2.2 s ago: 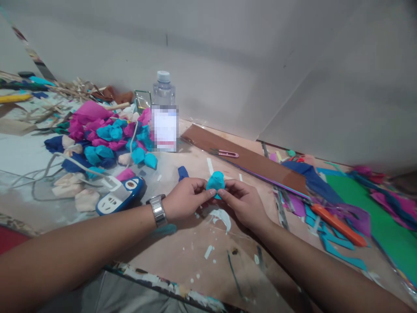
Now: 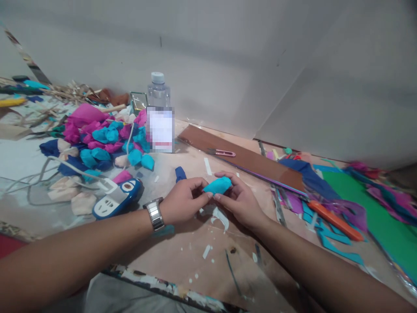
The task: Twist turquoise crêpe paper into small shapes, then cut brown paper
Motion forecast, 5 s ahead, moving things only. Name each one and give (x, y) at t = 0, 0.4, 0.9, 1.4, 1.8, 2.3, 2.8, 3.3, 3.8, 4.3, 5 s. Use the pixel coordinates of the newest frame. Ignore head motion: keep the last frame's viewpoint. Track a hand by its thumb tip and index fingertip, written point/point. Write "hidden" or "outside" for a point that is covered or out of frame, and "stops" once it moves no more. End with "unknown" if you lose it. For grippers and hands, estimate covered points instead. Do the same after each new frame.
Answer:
turquoise crêpe paper piece: (218, 186) (218, 195) (216, 197) (215, 203) (212, 203) (211, 204) (211, 207) (209, 206) (213, 204) (209, 201) (204, 192)
left hand: (215, 195)/(210, 199) (212, 197)/(209, 201) (216, 194)/(212, 196) (217, 193)/(211, 197) (216, 188)/(208, 194) (218, 191)/(210, 196) (219, 192)/(212, 198) (218, 191)/(211, 198) (217, 195)/(217, 195) (214, 196)/(211, 195) (216, 197)/(211, 195)
right hand: (214, 195)/(216, 177) (211, 197)/(213, 195) (212, 196)/(215, 198) (214, 193)/(217, 193) (218, 194)/(211, 192) (215, 194)/(215, 195) (212, 196)/(217, 196) (211, 196)/(214, 197) (212, 193)/(218, 197) (211, 195)/(213, 195) (212, 195)/(216, 195)

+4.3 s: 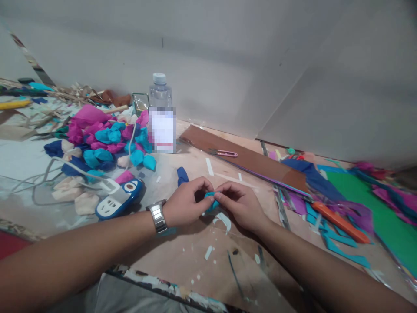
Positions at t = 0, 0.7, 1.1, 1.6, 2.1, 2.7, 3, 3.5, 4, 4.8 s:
turquoise crêpe paper piece: (211, 202) (205, 193) stops

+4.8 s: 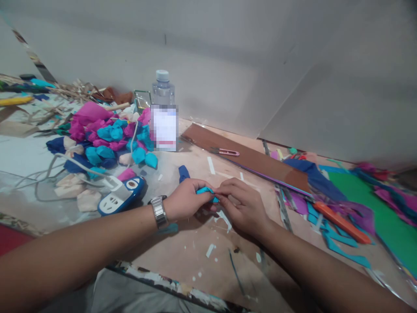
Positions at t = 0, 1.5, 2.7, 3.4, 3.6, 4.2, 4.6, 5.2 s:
left hand: (217, 195)/(218, 199) (219, 190)/(218, 196) (217, 198)/(217, 197) (216, 193)/(214, 198) (217, 192)/(214, 198) (215, 195)/(217, 192) stops
right hand: (220, 194)/(213, 193) (221, 195)/(216, 195) (216, 194)/(221, 194) (216, 193)/(219, 193) (215, 193)/(219, 195) (215, 195)/(218, 199) (219, 191)/(222, 197) (218, 195)/(219, 191)

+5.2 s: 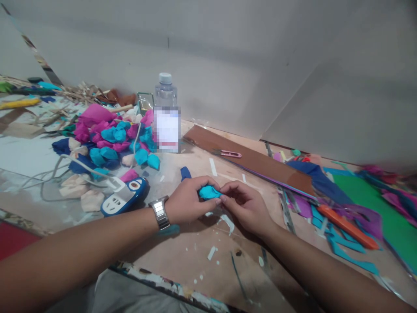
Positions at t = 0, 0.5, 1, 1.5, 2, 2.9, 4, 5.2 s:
turquoise crêpe paper piece: (209, 192) (210, 192) (212, 191) (211, 192) (211, 191) (214, 189) (229, 193) (231, 196)
left hand: (220, 200)/(219, 192) (220, 200)/(219, 190) (221, 198)/(221, 189) (221, 198)/(220, 191) (222, 197)/(220, 193) (225, 198)/(219, 194) (219, 195)/(215, 204) (219, 196)/(217, 198)

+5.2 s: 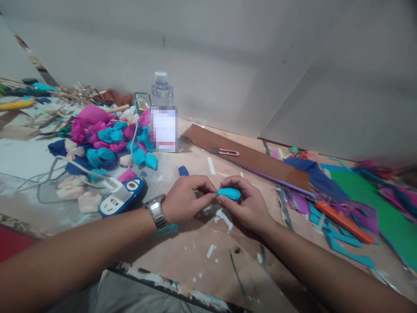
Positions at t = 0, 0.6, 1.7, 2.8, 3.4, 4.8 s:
right hand: (219, 196)/(222, 187) (218, 195)/(223, 191) (216, 196)/(218, 189) (216, 199)/(216, 192) (219, 198)/(219, 190) (219, 196)/(226, 184)

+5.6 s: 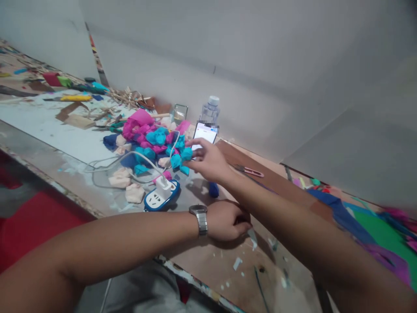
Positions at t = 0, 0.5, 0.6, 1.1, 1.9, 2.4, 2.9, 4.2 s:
pink thread snips: (252, 171) (252, 171) (252, 171) (252, 171) (248, 169) (286, 168) (337, 204) outside
long brown paper strip: (268, 178) (268, 178) (268, 178) (268, 178) (268, 178) (268, 178) (268, 178) (367, 184)
left hand: (250, 228)/(247, 229) (243, 229)/(246, 226) (244, 231)/(249, 226) (244, 237)/(245, 236) (250, 221)/(232, 223) (249, 222)/(230, 223) (252, 224)/(232, 225) (251, 224)/(233, 225)
right hand: (182, 164)/(185, 147) (151, 167)/(143, 152) (149, 168)/(141, 153) (149, 164)/(151, 152) (245, 173)/(246, 168) (276, 172)/(278, 168) (327, 192)/(329, 188) outside

